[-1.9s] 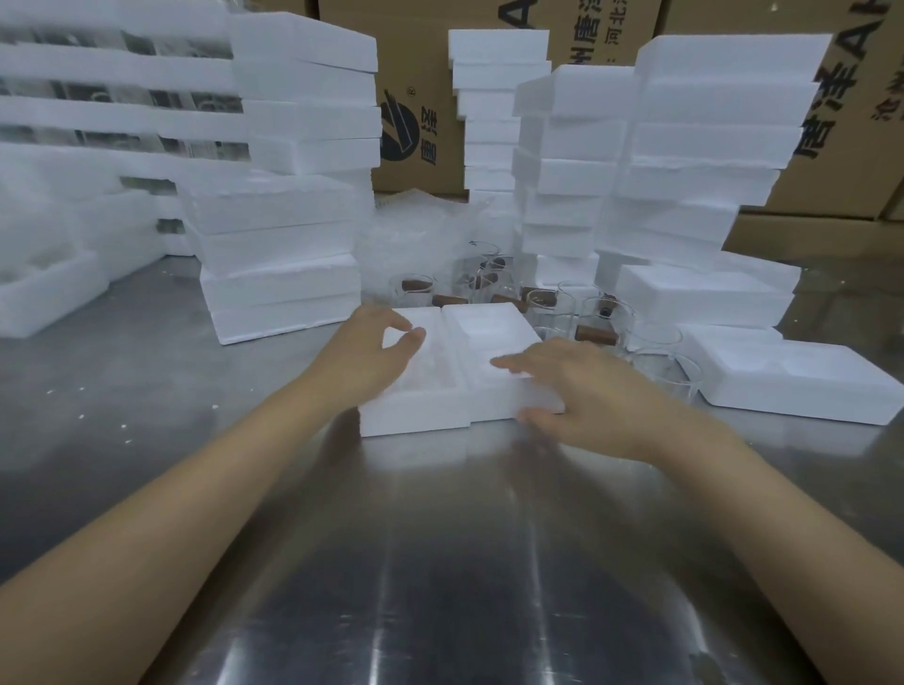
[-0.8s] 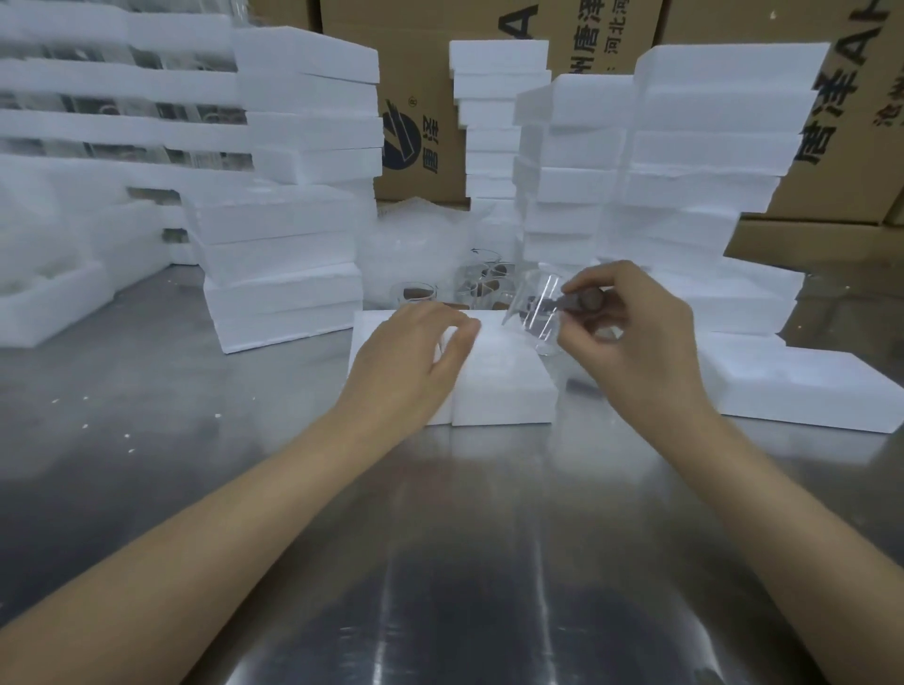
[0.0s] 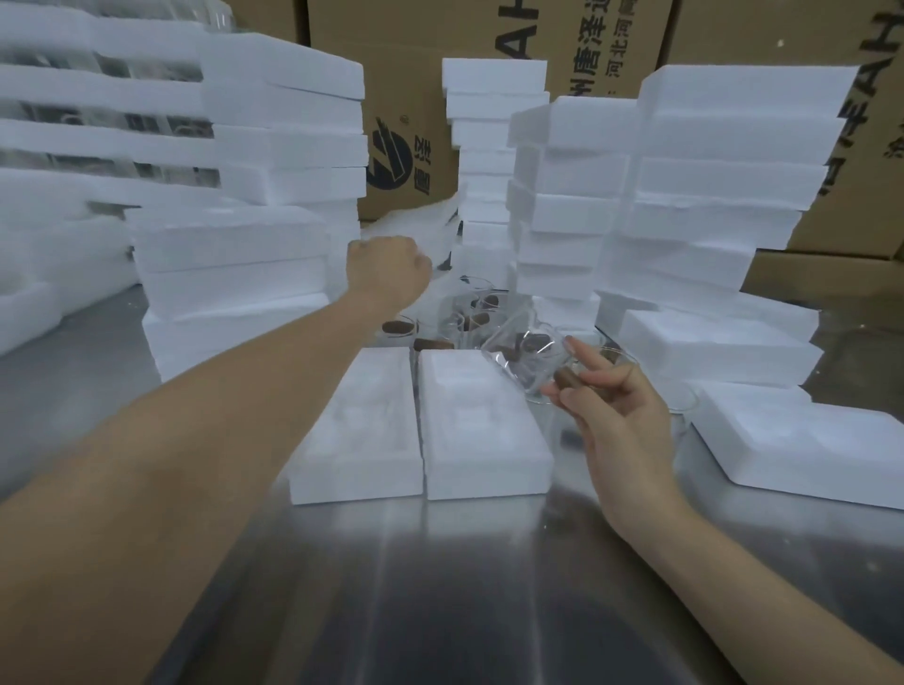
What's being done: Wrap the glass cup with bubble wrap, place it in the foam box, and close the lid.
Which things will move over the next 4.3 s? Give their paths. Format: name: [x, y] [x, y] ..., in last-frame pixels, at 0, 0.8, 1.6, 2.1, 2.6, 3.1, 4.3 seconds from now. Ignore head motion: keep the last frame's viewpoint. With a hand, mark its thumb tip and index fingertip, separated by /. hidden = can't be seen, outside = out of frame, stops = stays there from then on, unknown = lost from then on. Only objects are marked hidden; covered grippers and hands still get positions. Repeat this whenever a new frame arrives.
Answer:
glass cup with wooden handle: [525, 353] [545, 341] [586, 340] [570, 347] [568, 363] [547, 362] [481, 396]
clear bubble wrap bag: [421, 233] [435, 187] [449, 348] [443, 336] [396, 352] [424, 364] [478, 352]
left hand: [414, 247]/[403, 271] [373, 221]/[397, 195] [410, 383]/[382, 388] [451, 379]/[425, 387] [292, 345]/[280, 308] [406, 383]/[408, 408] [431, 423]/[455, 330]
right hand: [553, 388]/[584, 387] [580, 371]/[599, 371] [582, 359]/[596, 357] [560, 359]/[569, 359] [553, 371]/[566, 368] [569, 361]/[570, 350] [536, 385]/[531, 373]

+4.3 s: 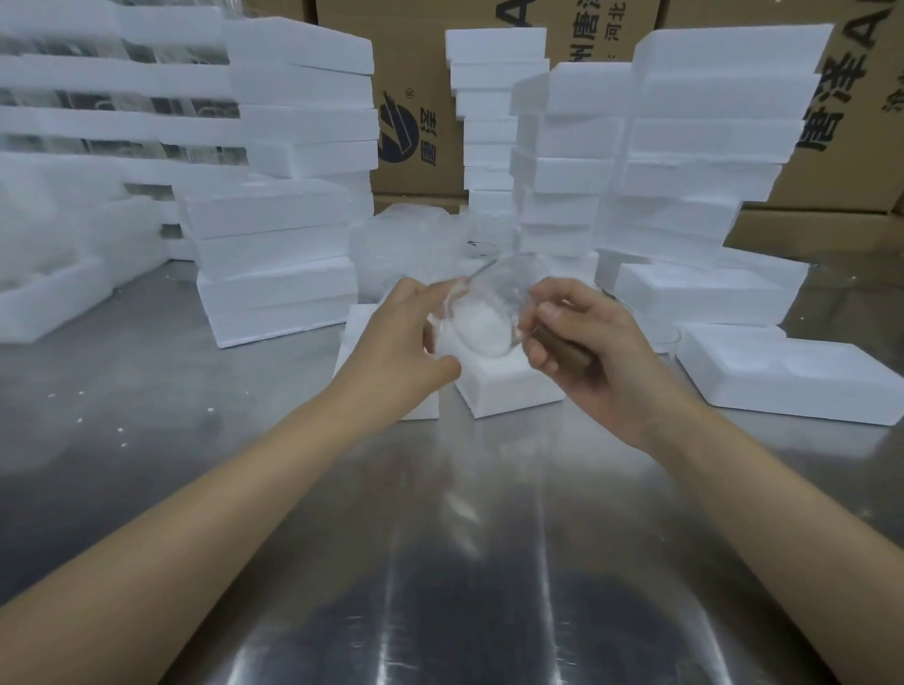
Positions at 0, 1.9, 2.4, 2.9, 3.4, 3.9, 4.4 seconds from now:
glass cup with wooden handle: [492, 311] hidden [494, 325] [442, 285] [494, 313] [515, 341] [491, 309]
clear bubble wrap bag: [487, 294] [548, 383] [551, 380] [501, 279] [541, 308] [552, 341] [520, 305]
left hand: [450, 354]/[468, 276] [494, 288]/[491, 238] [497, 300]/[485, 265] [435, 252]/[417, 264] [507, 317]/[492, 295] [539, 356]/[526, 309] [490, 295]/[481, 307]

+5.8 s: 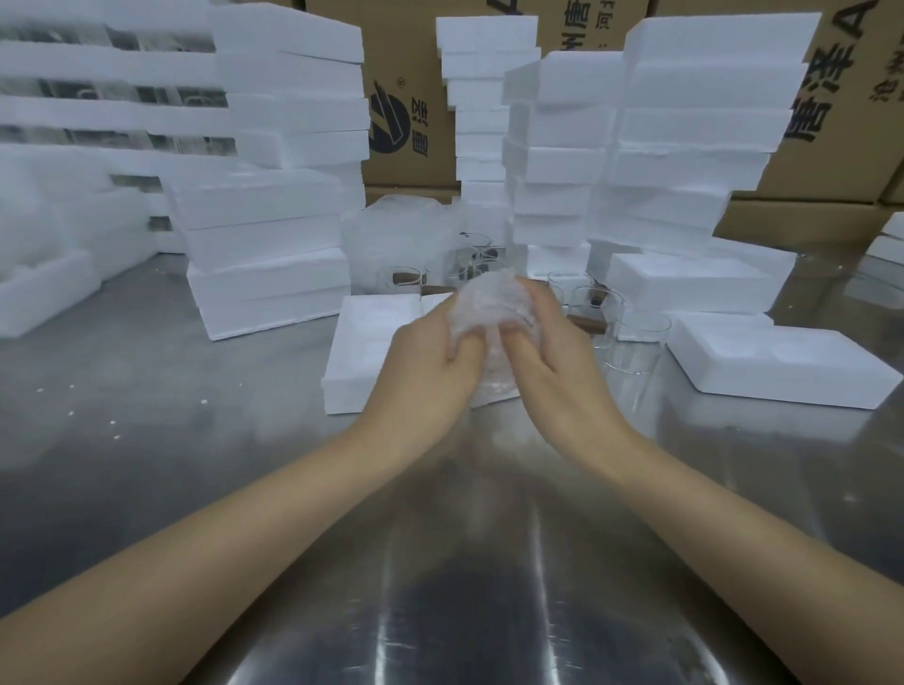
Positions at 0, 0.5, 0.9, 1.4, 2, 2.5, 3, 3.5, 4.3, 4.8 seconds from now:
glass cup with wooden handle: [493, 325] [456, 302] [467, 304] [463, 321] [494, 336] [474, 316] [483, 342] [485, 343] [473, 367] [509, 346]
clear bubble wrap bag: [493, 318] [459, 299] [480, 304] [480, 321] [505, 327] [474, 302] [483, 337] [485, 337] [469, 360] [511, 341]
left hand: [473, 325]/[504, 315] [422, 279]/[438, 304] [442, 292]/[427, 278] [451, 323]/[476, 306] [479, 326]/[479, 327] [445, 293]/[464, 301] [488, 319]/[472, 310] [493, 307]/[504, 282] [467, 347]/[473, 355] [528, 342]/[513, 314]
right hand: [507, 322]/[497, 280] [448, 352]/[507, 245] [484, 331]/[490, 273] [466, 350]/[477, 285] [506, 318]/[548, 242] [478, 323]/[509, 261] [498, 320]/[498, 300] [499, 314]/[503, 294] [461, 350]/[452, 330] [535, 286]/[528, 301]

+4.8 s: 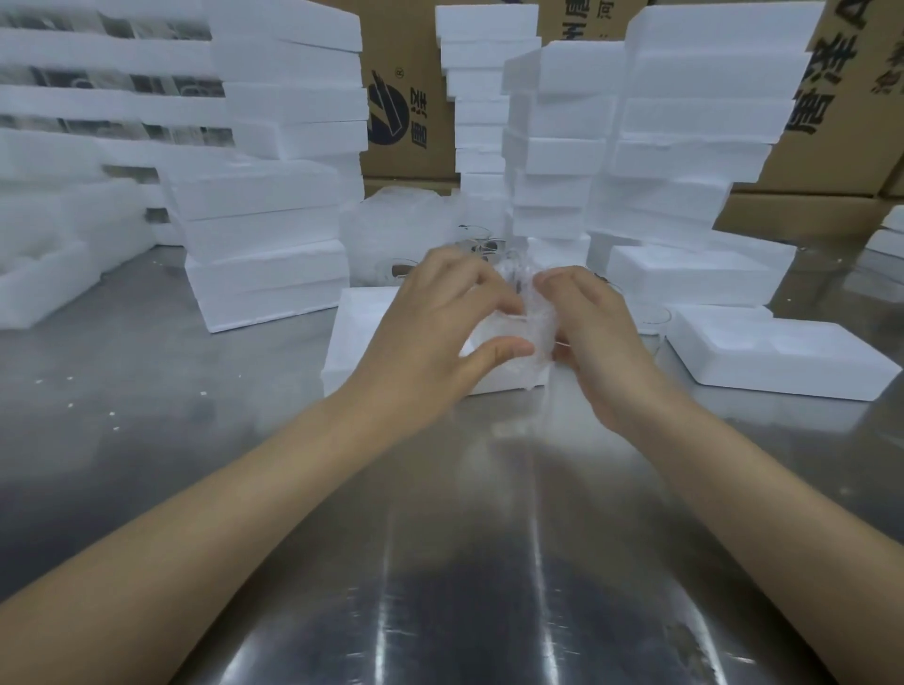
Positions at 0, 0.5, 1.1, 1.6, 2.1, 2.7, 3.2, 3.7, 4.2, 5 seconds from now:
white foam box base: [367, 342] [367, 342] [367, 342] [388, 360] [395, 363] [393, 355] [421, 345] [451, 350] [455, 354] [452, 366]
white foam box lid: [487, 350] [487, 350] [475, 337] [479, 338] [479, 340] [492, 308] [576, 232] [561, 240] [539, 258] [452, 308]
glass cup with wooden handle: [508, 336] [504, 345] hidden hidden hidden hidden [423, 323] [423, 323] [423, 323] hidden
clear bubble wrap bag: [511, 332] [507, 341] [385, 304] [401, 315] [406, 328] [404, 337] [427, 324] [427, 324] [427, 324] hidden
left hand: [528, 332]/[513, 304] [502, 348]/[505, 332] [389, 306]/[395, 287] [407, 312]/[405, 295] [411, 345]/[409, 329] [439, 398]/[392, 354] [433, 353]/[374, 276] [408, 395]/[393, 275] [418, 377]/[384, 261] [398, 316]/[388, 265]
right hand: [536, 276]/[528, 292] [518, 273]/[510, 295] [508, 366]/[483, 341] [511, 369]/[481, 343] [511, 373]/[482, 345] [525, 328]/[508, 302] [662, 213]/[678, 196] [638, 249]/[657, 209] [611, 266]/[613, 222] [538, 292]/[512, 285]

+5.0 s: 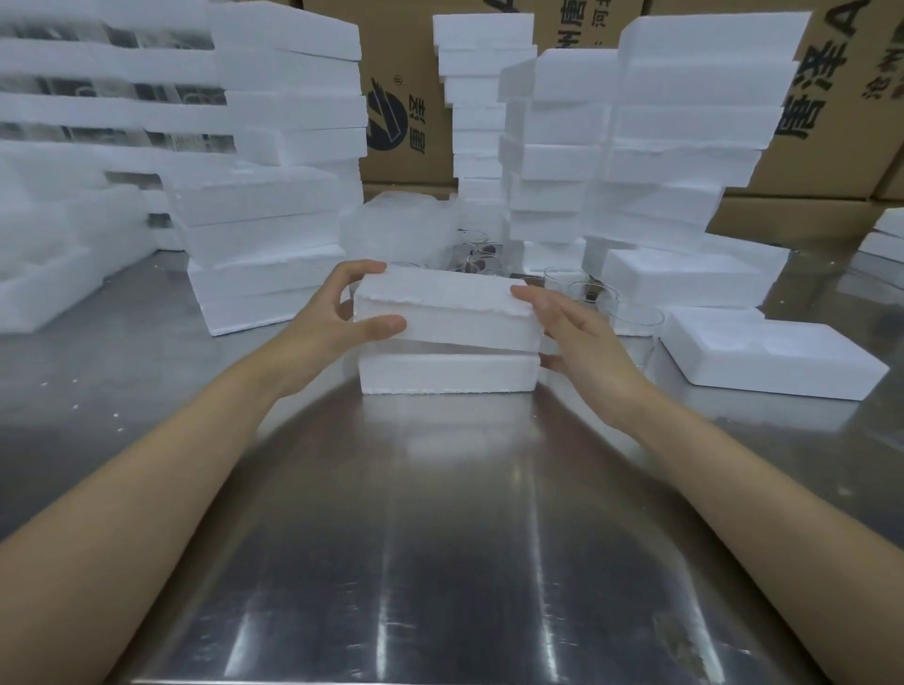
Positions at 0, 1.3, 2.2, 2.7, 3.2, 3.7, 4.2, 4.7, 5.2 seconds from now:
white foam box base: [449, 367] [451, 369] [389, 194] [266, 144] stops
white foam box lid: [449, 311] [449, 319] [358, 107] [255, 88] [257, 99] stops
left hand: [396, 319]/[387, 269] [396, 368]/[386, 290] [327, 218]/[264, 120] [241, 119]/[181, 67] [228, 134]/[182, 82] [254, 95]/[251, 72] [320, 81]/[318, 86] [483, 346]/[452, 371] [473, 340]/[441, 360]
right hand: [533, 295]/[508, 288] [510, 344]/[506, 298] [531, 330]/[569, 257] [521, 341]/[538, 262] [518, 345]/[532, 265] [515, 350]/[525, 270] [504, 357]/[511, 279] [536, 334]/[503, 294] [685, 345]/[695, 337]

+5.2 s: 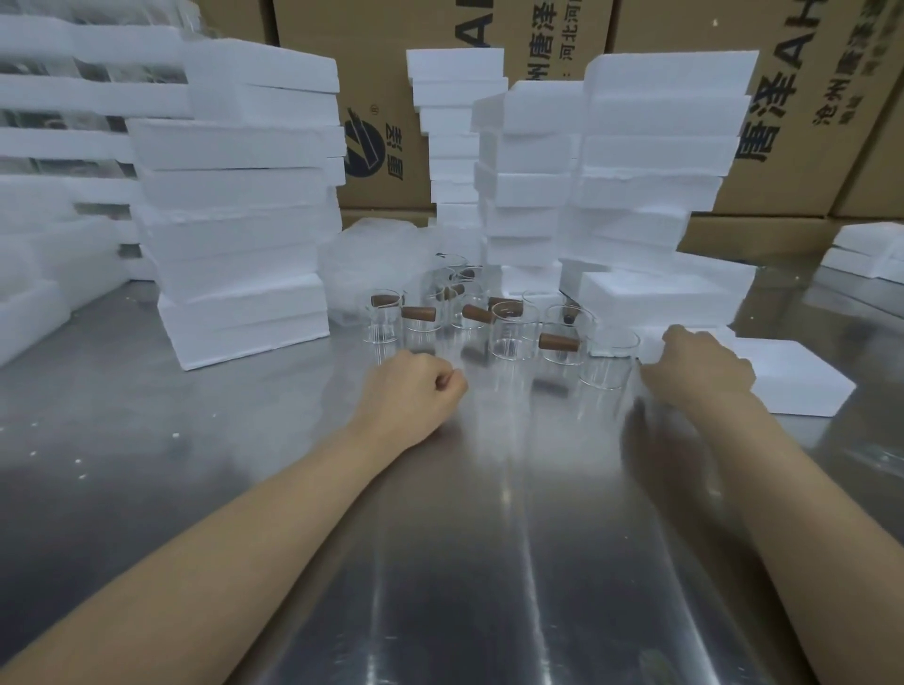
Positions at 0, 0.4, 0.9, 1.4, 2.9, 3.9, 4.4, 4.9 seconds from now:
white foam box base: [756, 373] [594, 267] [437, 402] [439, 385] [385, 385] [389, 400] stops
white foam box lid: [528, 109] [528, 109] [528, 109] [516, 108] [475, 365] [493, 392] stops
clear bubble wrap bag: hidden hidden hidden hidden hidden hidden [393, 249] [484, 245]
left hand: [452, 368]/[420, 390] [406, 333]/[414, 365] [421, 356]/[423, 329] [402, 346]/[410, 323] [358, 349]/[368, 317] [354, 288]/[365, 285] [368, 246]/[370, 251] [416, 280]/[439, 270]
right hand: [661, 366]/[670, 357] [547, 281]/[537, 233] [446, 399]/[419, 371] [512, 126]/[515, 44] [452, 450]/[461, 376] [482, 369]/[469, 370] [520, 332]/[488, 348] [527, 319]/[523, 262]

